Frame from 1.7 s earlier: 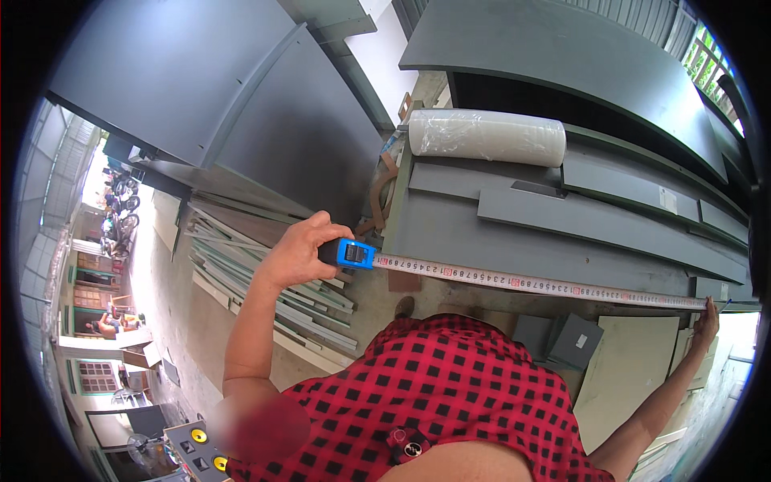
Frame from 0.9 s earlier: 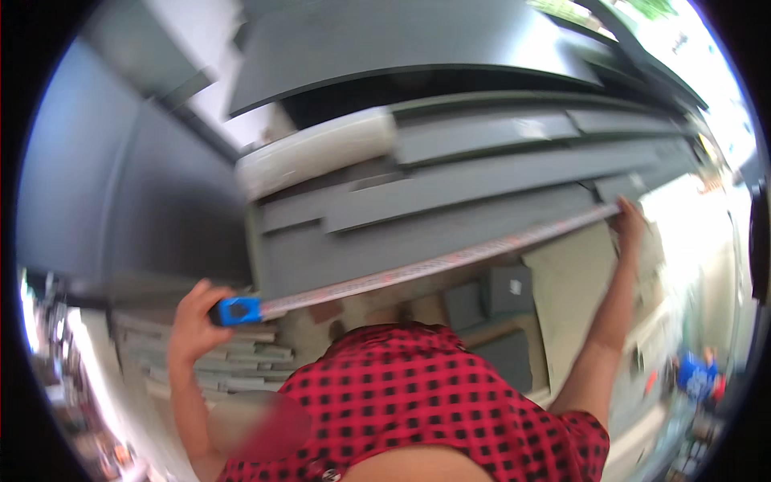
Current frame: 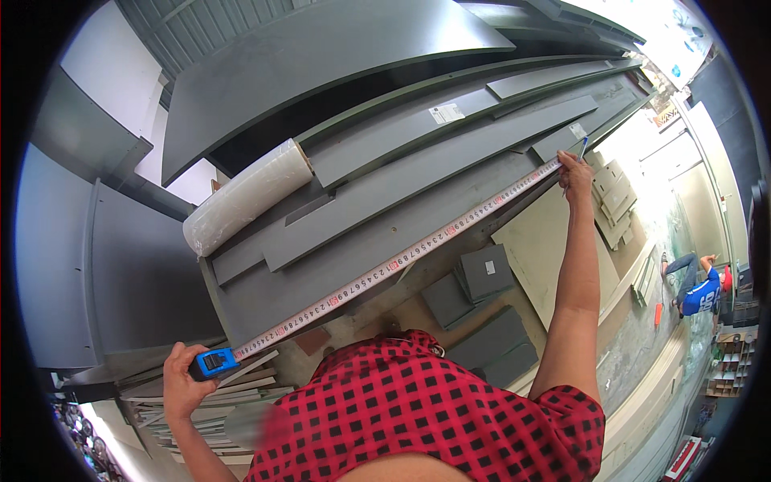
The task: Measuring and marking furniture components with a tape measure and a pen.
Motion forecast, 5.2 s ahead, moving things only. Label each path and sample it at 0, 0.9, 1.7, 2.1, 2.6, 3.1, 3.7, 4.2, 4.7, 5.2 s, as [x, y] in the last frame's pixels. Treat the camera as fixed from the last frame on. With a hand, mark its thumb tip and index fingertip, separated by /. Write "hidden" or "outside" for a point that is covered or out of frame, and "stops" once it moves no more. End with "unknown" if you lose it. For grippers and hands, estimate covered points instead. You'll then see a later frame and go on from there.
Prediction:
blue and black tape measure: [214, 363] [294, 320] [263, 324] [259, 326] [260, 326] [261, 326] [266, 328] [289, 309] [206, 329] [162, 339]
blue ballpoint pen: [583, 148] [344, 253] [598, 167] [595, 164] [596, 161] [600, 164] [599, 143] [327, 246] [218, 273] [153, 295]
left hand: [215, 385]/[204, 356] [299, 343]/[281, 311] [273, 346]/[246, 319] [270, 347]/[242, 321] [271, 347]/[243, 322] [273, 346]/[244, 320] [279, 349]/[251, 322] [298, 332]/[271, 297] [218, 346]/[190, 318] [180, 344]/[155, 325]
right hand: [560, 151]/[561, 154] [321, 282]/[330, 279] [598, 150]/[581, 155] [578, 149]/[573, 157] [578, 148]/[574, 156] [585, 146]/[581, 152] [576, 133]/[571, 141] [316, 266]/[315, 254] [216, 307]/[232, 303] [160, 334]/[170, 318]

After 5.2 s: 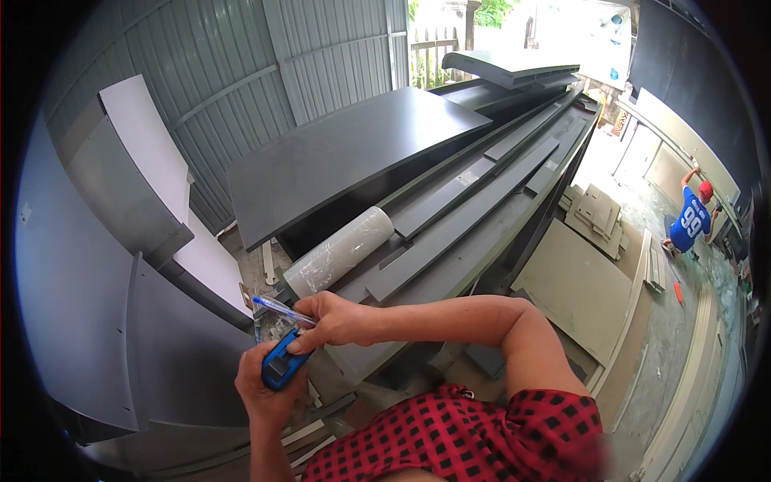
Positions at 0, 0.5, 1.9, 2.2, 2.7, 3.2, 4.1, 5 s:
blue and black tape measure: [284, 360] [248, 283] [243, 221] [261, 202] [257, 203] [239, 226] [225, 246] [230, 242]
blue ballpoint pen: [284, 311] [369, 123] [486, 107] [500, 108] [491, 112] [497, 115] [494, 117] [371, 112]
left hand: [300, 369]/[275, 348] [249, 306]/[234, 282] [220, 261]/[214, 243] [217, 263]/[216, 239] [217, 264]/[216, 242] [229, 252]/[225, 234] [218, 266]/[216, 245] [221, 260]/[219, 242]
right hand: [290, 348]/[299, 335] [358, 168]/[366, 163] [480, 117]/[482, 118] [491, 115]/[495, 119] [487, 120]/[491, 125] [494, 122]/[500, 125] [491, 121]/[497, 126] [440, 73]/[436, 70]

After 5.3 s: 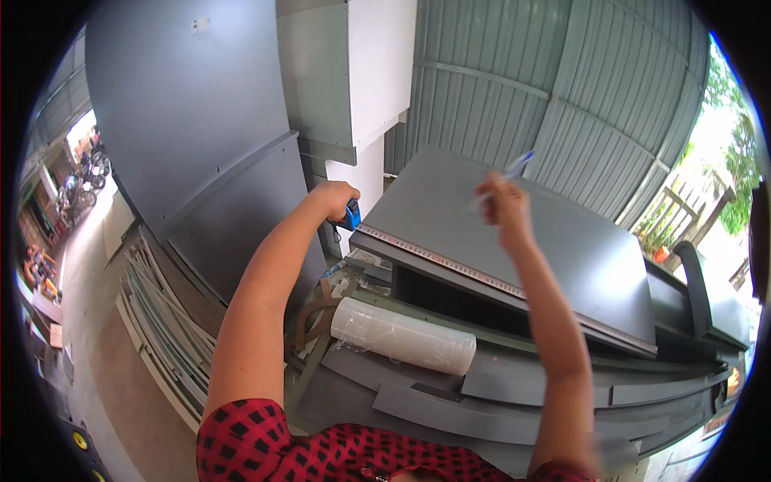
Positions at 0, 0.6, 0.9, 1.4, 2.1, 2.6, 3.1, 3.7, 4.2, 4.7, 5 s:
blue and black tape measure: [349, 214] [357, 215] [357, 217] [363, 215] [352, 211] [361, 214] [363, 213] [353, 212] [354, 210] [341, 204] [320, 219]
blue ballpoint pen: [506, 176] [407, 197] [402, 203] [408, 204] [661, 291] [662, 344] [666, 352] [669, 354] [684, 349] [705, 315] [680, 259]
left hand: [338, 216]/[354, 201] [343, 214]/[364, 198] [344, 214]/[363, 199] [349, 211]/[365, 200] [337, 217]/[354, 198] [320, 216]/[334, 198] [324, 217]/[339, 198] [327, 219]/[343, 201] [333, 219]/[348, 201] [320, 214]/[332, 194] [304, 232]/[317, 207]
right hand: [494, 176]/[486, 193] [385, 205]/[389, 209] [381, 208]/[384, 212] [386, 209]/[389, 213] [653, 306]/[650, 300] [655, 349]/[654, 357] [654, 349]/[652, 353] [655, 353]/[654, 355] [671, 347]/[670, 352] [691, 301]/[689, 303] [663, 248]/[661, 251]

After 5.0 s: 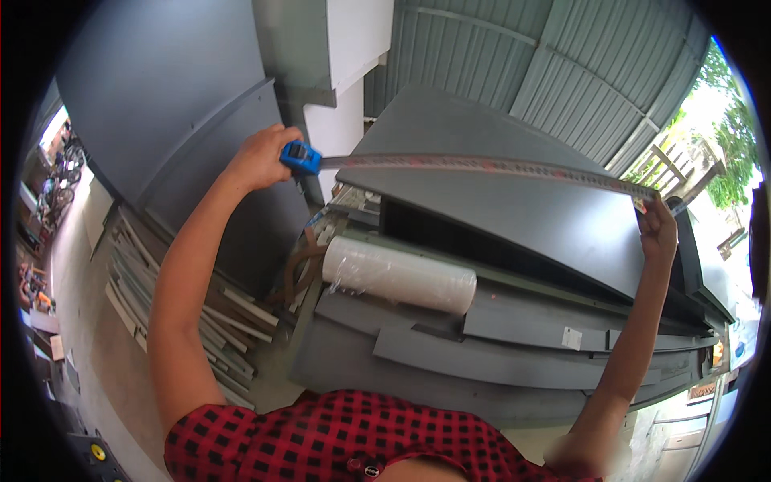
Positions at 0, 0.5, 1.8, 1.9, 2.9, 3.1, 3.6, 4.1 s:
blue and black tape measure: [301, 158] [317, 218] [161, 287] [159, 288] [206, 227] [244, 189] [286, 148] [335, 140]
blue ballpoint pen: [675, 210] [490, 177] [319, 313] [315, 312] [315, 316] [323, 317] [346, 307] [357, 166]
left hand: [285, 175]/[297, 147] [303, 233]/[311, 197] [168, 301]/[157, 278] [165, 302]/[154, 280] [207, 240]/[205, 214] [241, 199]/[245, 174] [280, 156]/[292, 133] [327, 139]/[344, 123]
right hand: [658, 196]/[655, 199] [451, 205]/[456, 206] [330, 314]/[325, 298] [328, 315]/[322, 299] [319, 319]/[317, 299] [317, 320]/[320, 302] [330, 302]/[336, 299] [340, 156]/[353, 162]

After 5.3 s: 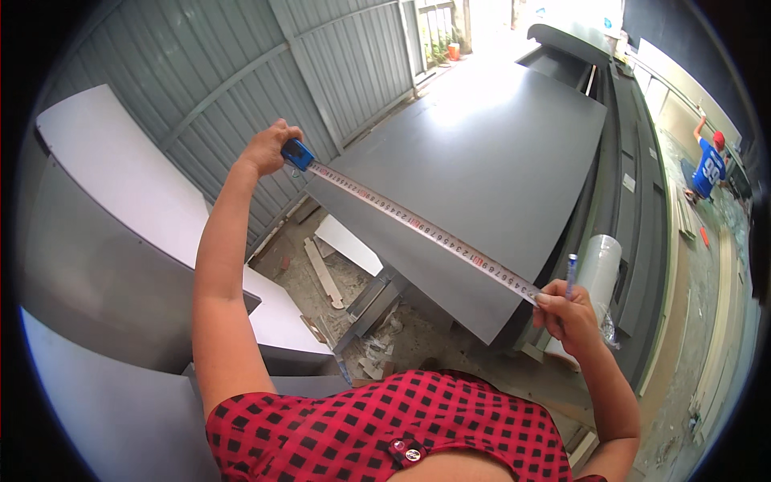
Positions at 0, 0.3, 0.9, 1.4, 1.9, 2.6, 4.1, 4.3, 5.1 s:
blue and black tape measure: [298, 154] [314, 157] [316, 154] [318, 153] [319, 154] [324, 156] stops
blue ballpoint pen: [571, 277] [538, 275] [537, 283] [536, 279] [534, 279] [416, 130] [465, 203] [515, 269] [541, 293]
left hand: [279, 156]/[295, 143] [296, 163]/[307, 148] [303, 158]/[321, 146] [305, 156]/[322, 145] [306, 156]/[323, 144] [311, 155]/[326, 146] [307, 159]/[321, 145] [307, 153]/[324, 143] [311, 163]/[327, 152]
right hand: [542, 295]/[542, 304] [520, 293]/[521, 304] [519, 300]/[525, 310] [518, 297]/[525, 307] [519, 295]/[522, 308] [388, 121]/[390, 155] [473, 205]/[474, 204] [517, 276]/[523, 262] [526, 302]/[538, 297]

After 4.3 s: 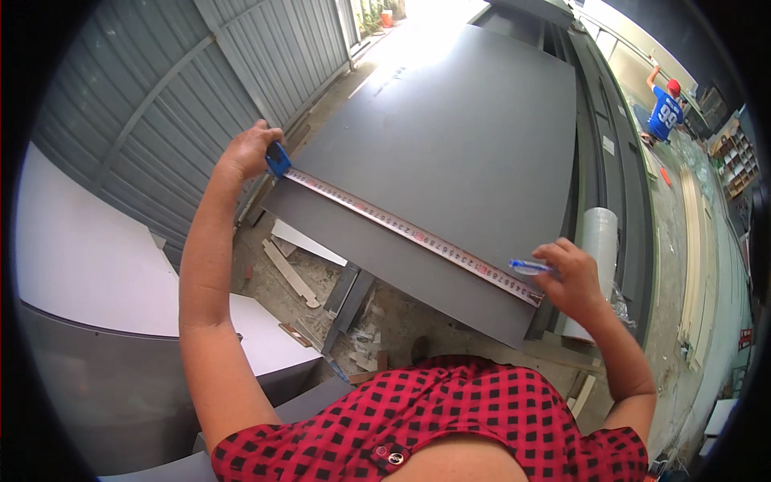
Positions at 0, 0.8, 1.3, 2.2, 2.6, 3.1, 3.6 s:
blue and black tape measure: [277, 159] [284, 171] [402, 273] [359, 446] [250, 445] [151, 438] hidden
blue ballpoint pen: [531, 268] [559, 287] [564, 226] [334, 411] [206, 417] hidden hidden
left hand: [259, 160]/[277, 145] [267, 174]/[284, 157] [384, 285]/[385, 248] [369, 439]/[335, 441] [271, 437]/[229, 442] [180, 420]/[155, 431] unknown
right hand: [535, 275]/[538, 259] [545, 298]/[556, 291] [533, 276]/[552, 248] [385, 422]/[375, 399] [251, 420]/[240, 404] unknown

